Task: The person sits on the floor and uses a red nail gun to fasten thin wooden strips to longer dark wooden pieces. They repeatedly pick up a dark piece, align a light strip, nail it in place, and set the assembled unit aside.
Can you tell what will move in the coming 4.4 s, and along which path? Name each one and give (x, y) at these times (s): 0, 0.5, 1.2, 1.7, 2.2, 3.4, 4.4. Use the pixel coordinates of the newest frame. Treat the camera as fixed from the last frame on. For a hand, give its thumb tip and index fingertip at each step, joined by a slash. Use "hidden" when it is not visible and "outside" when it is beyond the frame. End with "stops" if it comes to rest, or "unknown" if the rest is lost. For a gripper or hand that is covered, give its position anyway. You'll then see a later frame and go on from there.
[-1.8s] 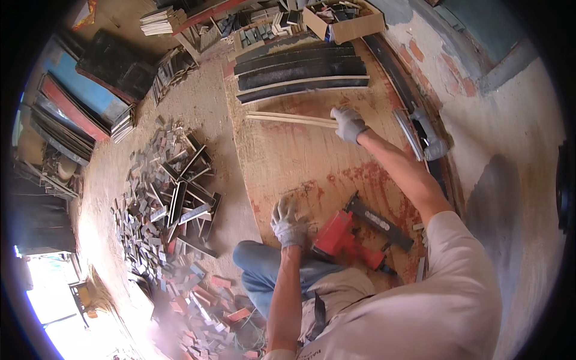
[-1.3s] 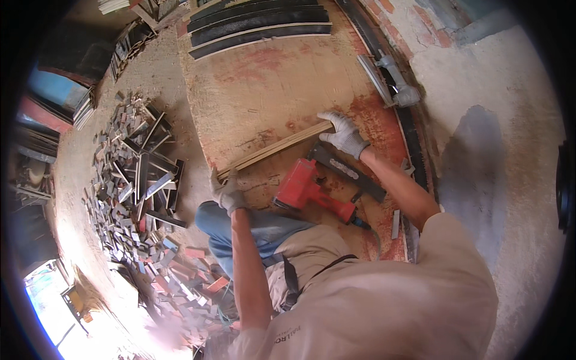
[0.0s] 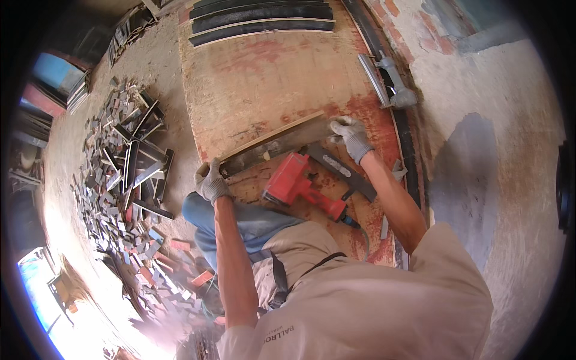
pair of light-edged wooden strips: (272, 144) (270, 142) (265, 153) (267, 154) (269, 154) (271, 153) (274, 149)
left hand: (214, 159)/(207, 161) (205, 161)/(208, 162) (214, 174)/(207, 175) (215, 178)/(209, 181) (213, 180)/(208, 180) (249, 157)/(243, 151) (264, 150)/(261, 150)
right hand: (331, 122)/(330, 120) (326, 114)/(326, 110) (320, 121)/(321, 120) (322, 126)/(324, 122) (322, 130)/(324, 124) (319, 126)/(322, 124) (316, 195)/(330, 162)

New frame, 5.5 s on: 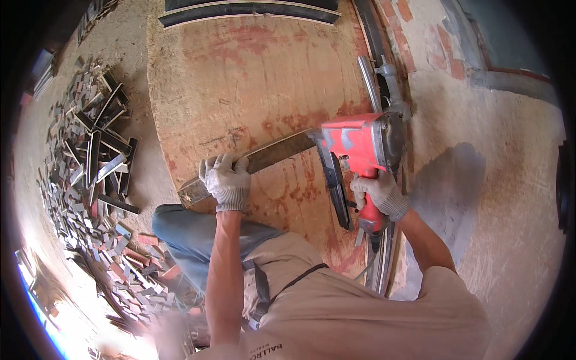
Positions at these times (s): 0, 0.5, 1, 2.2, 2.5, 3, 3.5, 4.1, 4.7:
red nail gun: (358, 151) (358, 150) (360, 148) (324, 161) (328, 164) (315, 183) (312, 186) (292, 198) (327, 180)
pair of light-edged wooden strips: (256, 160) (255, 159) (256, 158) (237, 163) (248, 153) (277, 139) (281, 134) (285, 131) (280, 143)
left hand: (243, 160)/(240, 162) (243, 158)/(240, 159) (244, 158)/(240, 159) (208, 166)/(186, 167) (189, 176)/(193, 186) (230, 178)/(228, 175) (241, 183)/(232, 173) (242, 182)/(233, 170) (236, 191)/(227, 174)
right hand: (355, 185)/(357, 184) (355, 181)/(357, 183) (357, 181)/(358, 182) (327, 194)/(326, 191) (329, 195)/(327, 190) (316, 214)/(322, 223) (311, 216)/(311, 211) (297, 223)/(300, 222) (324, 210)/(326, 212)

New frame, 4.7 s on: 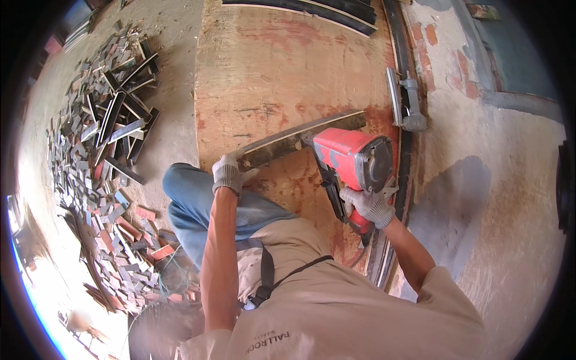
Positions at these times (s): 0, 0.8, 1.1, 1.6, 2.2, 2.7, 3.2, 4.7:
red nail gun: (349, 162) (347, 159) (355, 158) (333, 172) (323, 147) (325, 142) (324, 135) (331, 140)
pair of light-edged wooden strips: (299, 139) (295, 138) (296, 135) (143, 122) (128, 104) stops
long black wooden strips: (302, 7) (302, 7) (302, 7) (302, 7) (302, 7) (302, 7) (302, 7) (292, 28)
left hand: (252, 170)/(246, 153) (246, 165)/(243, 152) (255, 169)/(247, 153) (135, 181)/(150, 165) (184, 176)/(188, 177) (177, 162)/(176, 157) (203, 86)/(199, 79) (214, 21)/(198, 18)
right hand: (340, 194)/(342, 196) (344, 194)/(342, 196) (348, 194)/(348, 194) (338, 187)/(349, 170) (315, 170)/(343, 145) (314, 165)/(344, 144) (311, 158)/(344, 138) (354, 48)/(360, 53)

